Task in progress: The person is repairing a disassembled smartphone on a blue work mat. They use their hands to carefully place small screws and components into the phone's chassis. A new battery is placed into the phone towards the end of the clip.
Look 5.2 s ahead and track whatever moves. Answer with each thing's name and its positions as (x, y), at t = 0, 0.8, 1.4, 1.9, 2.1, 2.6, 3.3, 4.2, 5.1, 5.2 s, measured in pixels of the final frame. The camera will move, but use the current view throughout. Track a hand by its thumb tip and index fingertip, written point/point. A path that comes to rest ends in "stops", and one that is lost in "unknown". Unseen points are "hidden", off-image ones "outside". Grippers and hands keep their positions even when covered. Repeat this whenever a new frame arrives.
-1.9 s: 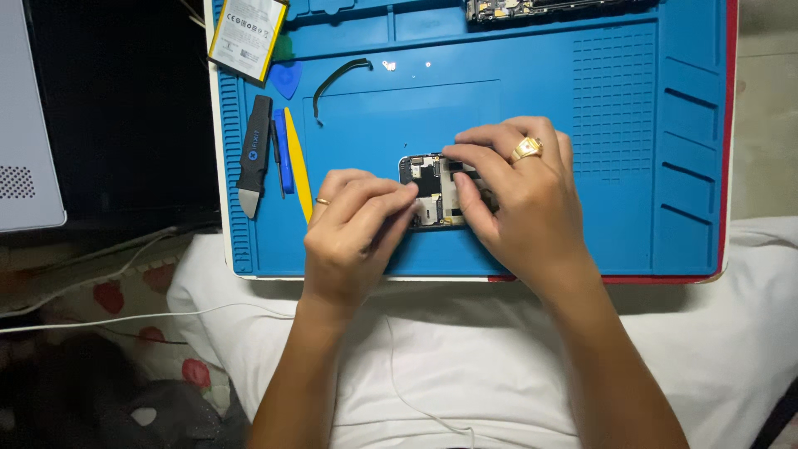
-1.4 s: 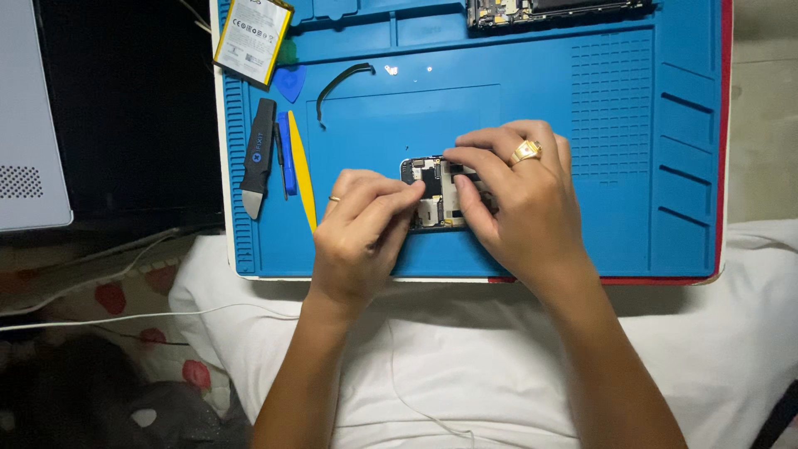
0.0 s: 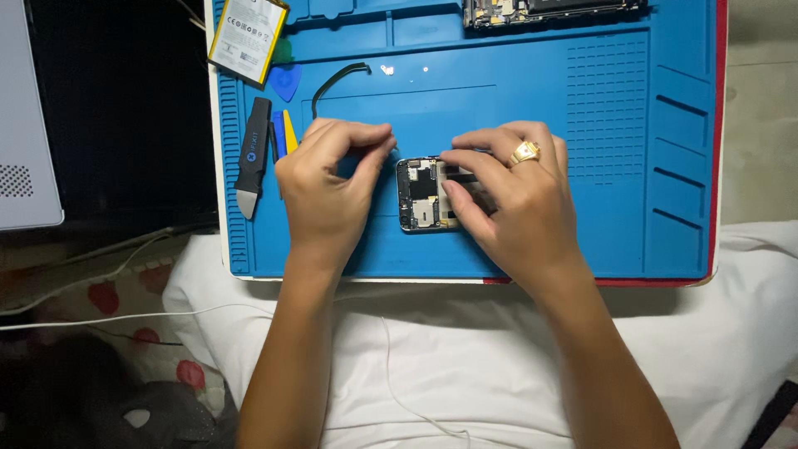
left hand: (388, 135)/(386, 135) (404, 191)/(395, 193) (409, 194)/(403, 195) (414, 198)/(403, 197) (413, 198)/(404, 197) (418, 202)/(410, 201) (391, 201)/(384, 203) (395, 203)/(388, 204) stops
right hand: (448, 177)/(447, 159) (406, 193)/(413, 189) (411, 195)/(425, 206) (410, 195)/(433, 207) (410, 196)/(433, 208) (414, 195)/(433, 207) (396, 233)/(417, 174) stops

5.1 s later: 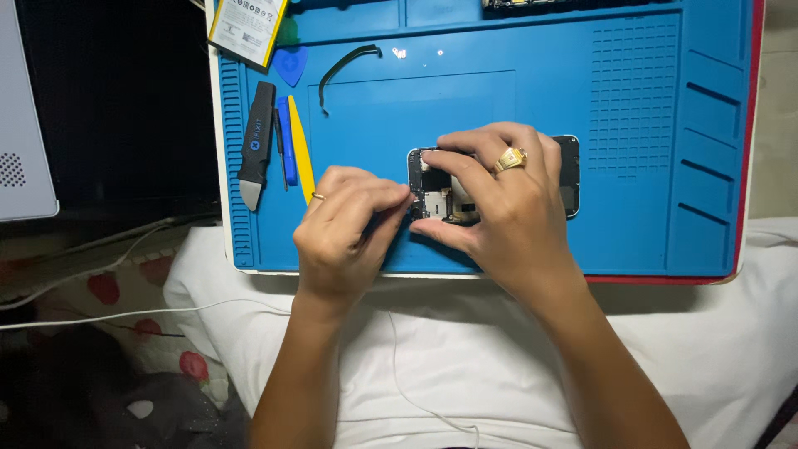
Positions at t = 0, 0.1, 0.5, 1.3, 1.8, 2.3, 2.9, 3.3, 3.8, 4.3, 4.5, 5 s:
left hand: (407, 195)/(402, 199) (409, 196)/(403, 197) (410, 195)/(406, 201) (411, 193)/(413, 195) (413, 195)/(417, 195) (423, 199)/(421, 197) (411, 195)/(420, 193) (416, 200)/(420, 190) (421, 200)/(418, 196) (408, 194)/(412, 183) (396, 182)/(389, 174) (426, 63)/(426, 60)
right hand: (405, 226)/(430, 158) (406, 227)/(430, 159) (405, 225)/(430, 159) (403, 224)/(431, 159) (402, 218)/(430, 156) (402, 216)/(430, 157) (402, 222)/(429, 158) (402, 216)/(429, 158) (401, 215)/(432, 148) (421, 236)/(449, 132) (540, 135)/(527, 114) (557, 126)/(550, 109)

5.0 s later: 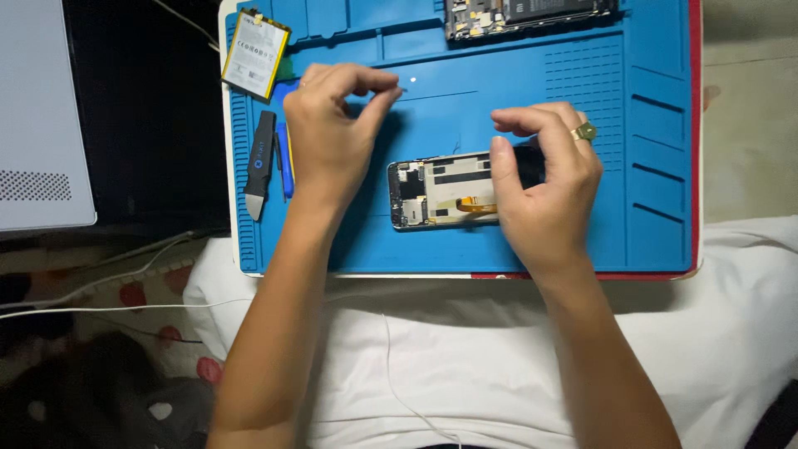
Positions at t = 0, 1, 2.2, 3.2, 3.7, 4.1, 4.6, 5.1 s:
tiny metal bracket: (413, 80) (411, 132) (438, 169) (437, 175) (445, 175) (411, 161) (420, 159) hidden
left hand: (397, 87)/(395, 86) (400, 131)/(398, 127) (430, 175)/(427, 175) (427, 177)/(426, 178) (444, 179)/(439, 179) (409, 157)/(401, 157) (418, 156)/(412, 153) (420, 158)/(422, 153)
right hand: (504, 136)/(497, 121) (450, 160)/(456, 138) (442, 169)/(452, 177) (437, 174)/(449, 177) (441, 174)/(452, 180) (425, 195)/(445, 154) stops

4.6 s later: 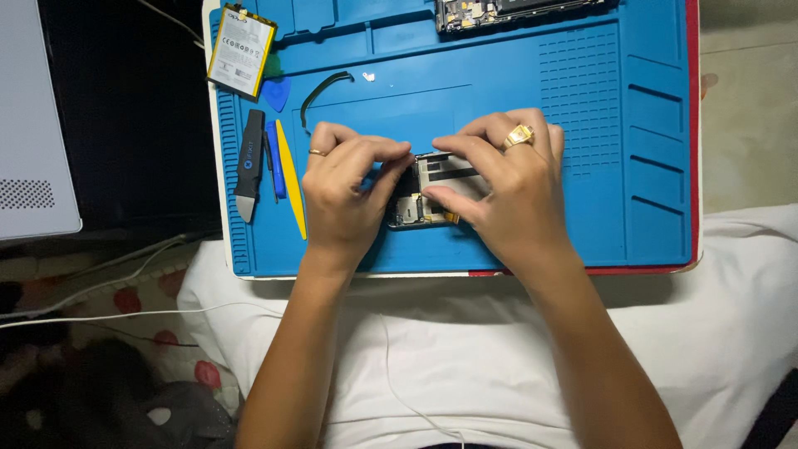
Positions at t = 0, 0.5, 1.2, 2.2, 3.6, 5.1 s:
opened smartphone chassis with white rim: (464, 188) (463, 187) (463, 187) (461, 186) (457, 176) (451, 178)
left hand: (410, 153)/(404, 150) (412, 155)/(414, 150) (419, 153)/(422, 150) (410, 148)/(420, 142) (443, 189)/(423, 205) (434, 208)/(417, 208)
right hand: (421, 188)/(438, 145) (421, 187)/(439, 145) (421, 181)/(440, 146) (443, 155)/(440, 141) (451, 203)/(451, 195) (447, 204)/(445, 198)

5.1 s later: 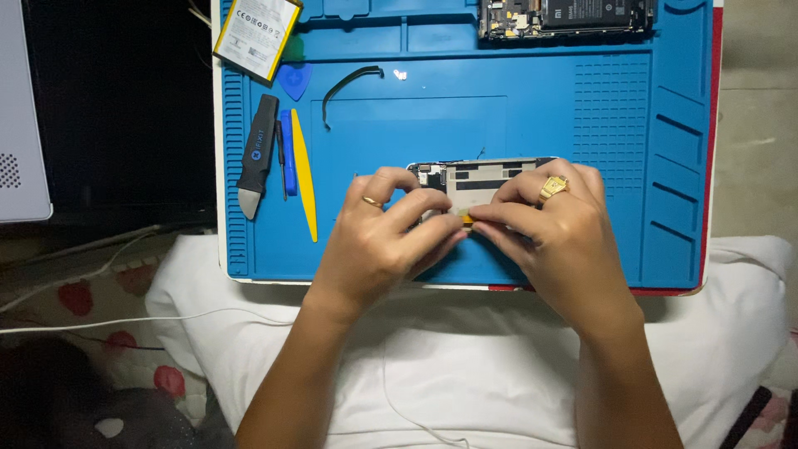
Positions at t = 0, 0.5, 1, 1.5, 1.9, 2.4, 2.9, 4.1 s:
opened smartphone chassis with white rim: (484, 196) (485, 195) (488, 199) (490, 198) (490, 198) (489, 196) (491, 195) (501, 210)
left hand: (467, 226)/(447, 224) (448, 228)/(445, 226) (450, 231)/(439, 231) (450, 237)/(447, 231) (452, 232)/(460, 220) (442, 237)/(449, 222) (448, 235)/(451, 227) (459, 258)/(453, 193)
right hand: (472, 221)/(472, 215) (472, 219)/(471, 215) (471, 226)/(470, 219) (470, 227)/(472, 222) (468, 225)/(467, 223) (467, 249)/(459, 223) (471, 245)/(467, 224) (703, 326)/(713, 306)

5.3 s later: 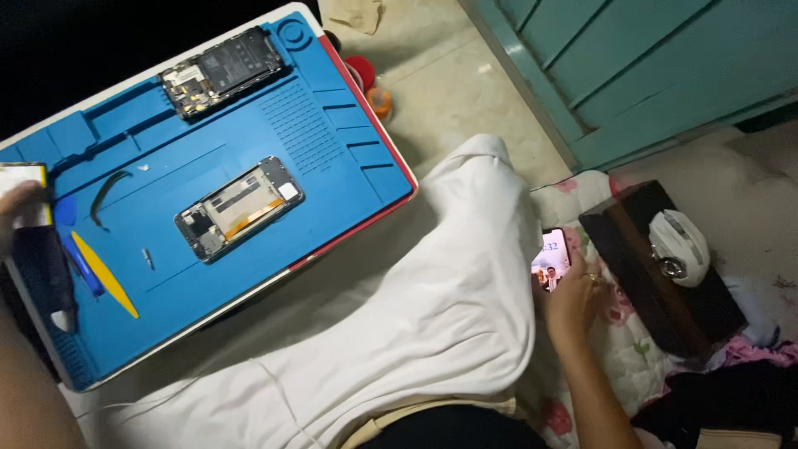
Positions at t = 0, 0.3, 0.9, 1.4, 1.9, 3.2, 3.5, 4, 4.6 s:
opened smartphone chassis with white rim: (239, 210) (239, 210) (239, 210) (239, 215) (232, 215) (236, 216) (211, 214) (250, 264) (250, 288)
yellow-edged phone battery: hidden hidden (239, 310) (209, 224) (200, 223) (221, 221) (204, 234) (240, 279) (243, 303)
right hand: (550, 277)/(575, 254) (485, 267)/(484, 248) (294, 326)/(264, 277) (282, 216)/(237, 194) (272, 217)/(231, 192) (262, 220)/(259, 191) (237, 235)/(259, 225) (244, 270)/(254, 260) (259, 290)/(268, 286)

